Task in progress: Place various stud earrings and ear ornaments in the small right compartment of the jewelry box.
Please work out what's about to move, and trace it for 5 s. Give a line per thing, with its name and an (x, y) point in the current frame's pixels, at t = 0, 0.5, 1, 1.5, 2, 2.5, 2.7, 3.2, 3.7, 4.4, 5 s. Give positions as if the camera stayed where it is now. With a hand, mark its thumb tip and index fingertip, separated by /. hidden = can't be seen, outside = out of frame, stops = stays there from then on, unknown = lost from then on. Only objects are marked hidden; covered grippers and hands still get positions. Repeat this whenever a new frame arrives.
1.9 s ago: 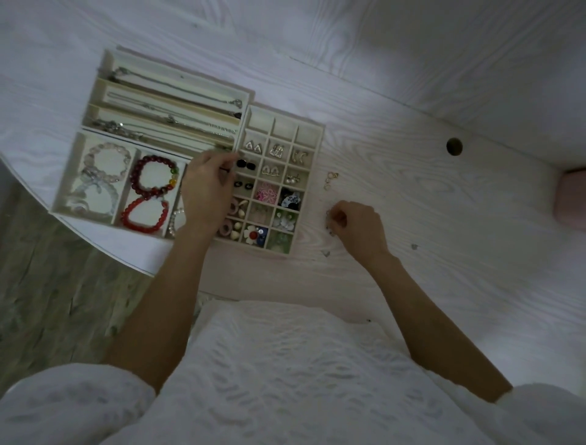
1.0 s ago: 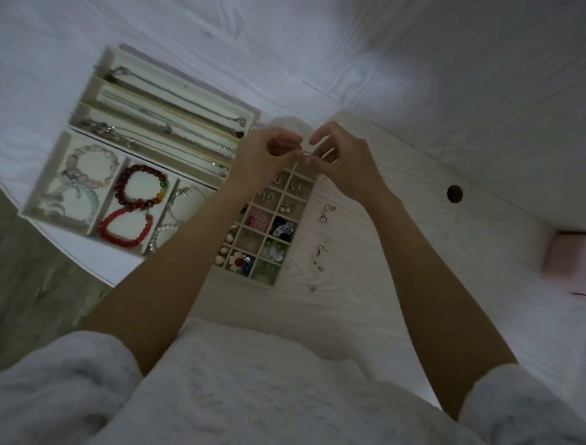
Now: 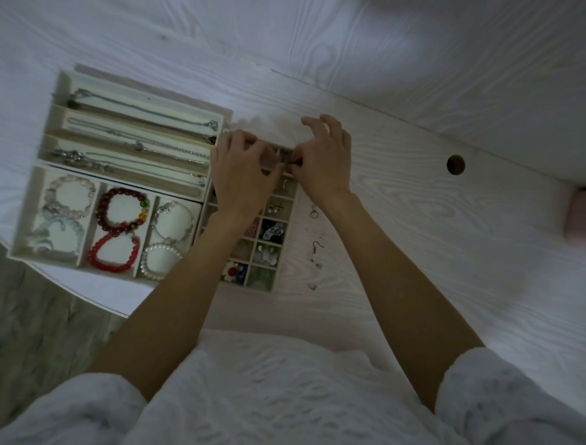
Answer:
silver hook drop earring: (316, 253) (316, 253) (316, 253) (316, 253) (316, 253) (316, 253) (323, 252) (329, 241) (314, 221) (324, 148) (293, 164)
left hand: (280, 163)/(267, 157) (278, 170)/(279, 164) (266, 173)/(266, 169) (272, 177)/(272, 165) (284, 197)/(280, 178) (304, 272)/(294, 264) (328, 247)/(308, 236) (328, 241)/(327, 233) (317, 218)/(318, 215) (268, 164)/(269, 157) (273, 171)/(282, 158)
right hand: (294, 159)/(294, 163) (306, 161)/(306, 163) (298, 165)/(294, 165) (313, 169)/(308, 161) (326, 228)/(326, 209) (334, 254)/(335, 248) (340, 257)/(339, 248) (340, 261)/(337, 239) (315, 232)/(313, 229) (330, 147)/(323, 142) (311, 175)/(306, 173)

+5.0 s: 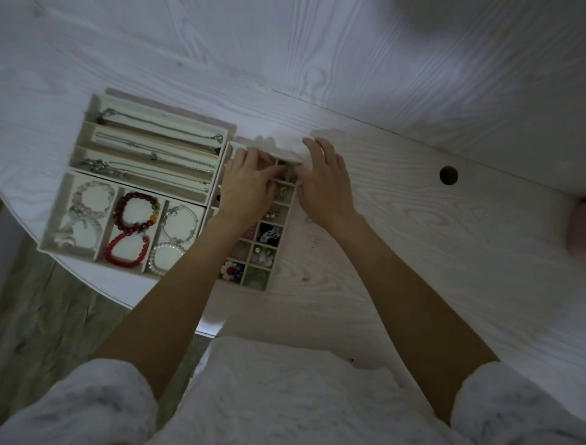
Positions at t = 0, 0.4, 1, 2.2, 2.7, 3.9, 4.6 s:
small silver stud earring: hidden hidden hidden (346, 247) (278, 170) (257, 160) hidden
left hand: (270, 179)/(279, 168) (270, 176)/(278, 171) (273, 178)/(278, 172) (282, 242)/(285, 212) (214, 206)/(211, 190) (211, 205)/(207, 188) (210, 205)/(206, 189)
right hand: (306, 183)/(302, 181) (312, 185)/(297, 177) (305, 185)/(296, 171) (342, 256)/(345, 257) (282, 168)/(278, 168) (256, 160)/(257, 159) (271, 164)/(272, 172)

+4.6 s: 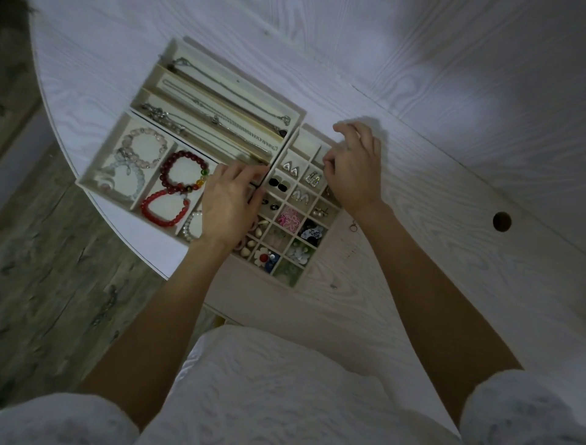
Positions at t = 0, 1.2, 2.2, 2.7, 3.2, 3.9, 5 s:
gold and pearl earring: (353, 228) (353, 228) (353, 228) (353, 228) (363, 232) (304, 139) (302, 137)
left hand: (261, 186)/(261, 168) (262, 187)/(261, 168) (260, 187)/(261, 167) (287, 209)/(285, 187) (280, 210)/(281, 197) (267, 178)/(265, 164) (299, 140)/(294, 137)
right hand: (332, 161)/(329, 169) (325, 163)/(324, 161) (322, 156)/(326, 158) (368, 228)/(378, 210) (366, 237)/(365, 234) (313, 139)/(310, 133) (307, 144)/(306, 146)

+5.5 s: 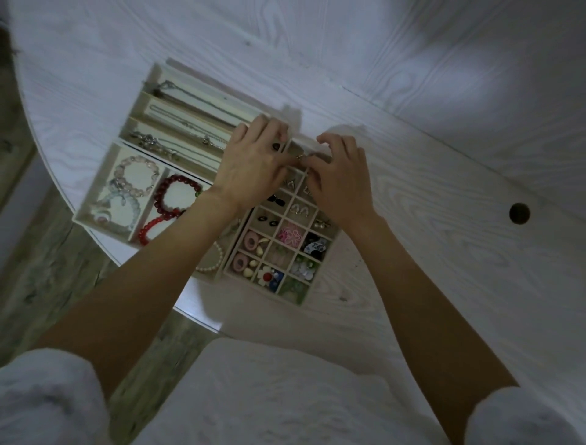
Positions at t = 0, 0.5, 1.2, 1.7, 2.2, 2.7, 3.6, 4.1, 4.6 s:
gold and pearl earring: (301, 156) (301, 159) (299, 155) (297, 156) (297, 152) (299, 155) (290, 151) (292, 155) (292, 155)
left hand: (286, 163)/(292, 157) (286, 162)/(291, 152) (283, 162)/(286, 157) (282, 163)/(286, 152) (281, 157)/(280, 153) (280, 160)/(287, 147) (279, 158)/(279, 150) (325, 261)/(313, 231) (320, 272)/(324, 248)
right hand: (314, 168)/(308, 166) (317, 166)/(313, 167) (320, 161)/(314, 163) (308, 153)/(310, 160) (315, 158)/(313, 163) (318, 158)/(314, 162) (313, 162)/(298, 156) (361, 272)/(360, 261) (350, 291)/(351, 276)

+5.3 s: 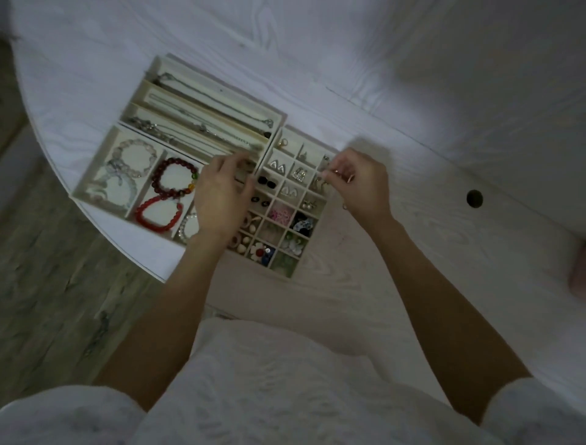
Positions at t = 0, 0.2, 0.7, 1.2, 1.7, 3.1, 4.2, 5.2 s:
small silver stud earring: (323, 173) (309, 156) (313, 157) (310, 155) (311, 155) (307, 155) (310, 157) hidden
gold and pearl earring: (345, 206) (345, 206) (345, 206) hidden hidden hidden (345, 206) (285, 134)
left hand: (251, 175)/(246, 156) (259, 173)/(257, 157) (256, 177)/(258, 166) (255, 175)/(258, 165) (256, 175)/(258, 165) (255, 176)/(259, 164) (314, 205)/(318, 197) (281, 129)/(279, 129)
right hand: (324, 175)/(332, 173) (304, 161)/(311, 157) (315, 153)/(317, 154) (311, 150)/(311, 153) (318, 152)/(318, 155) (318, 147)/(313, 149) (342, 211)/(347, 202) (290, 137)/(287, 133)

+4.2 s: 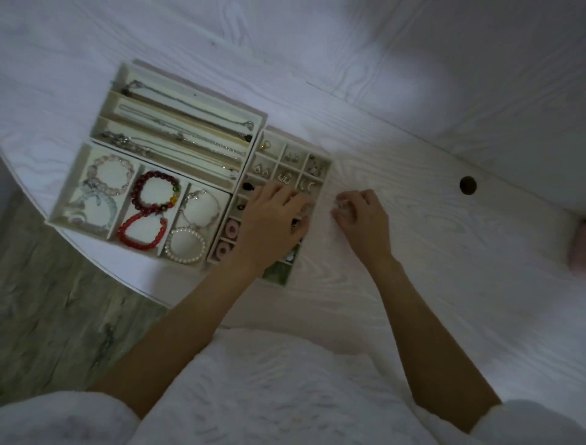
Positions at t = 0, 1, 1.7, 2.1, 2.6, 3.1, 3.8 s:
gold and pearl earring: (337, 206) (267, 136) (276, 151) (277, 145) stops
left hand: (304, 210)/(307, 201) (263, 132)/(260, 131) (264, 153)/(268, 153) (259, 148)/(265, 144) (259, 146)/(260, 143) (259, 150)/(262, 145) (255, 147)/(256, 139)
right hand: (334, 211)/(339, 201) (273, 139)/(270, 135) (290, 153)/(287, 159) (298, 151)/(288, 148) (290, 158)/(287, 155) (293, 167)/(282, 153) (293, 162)/(288, 154)

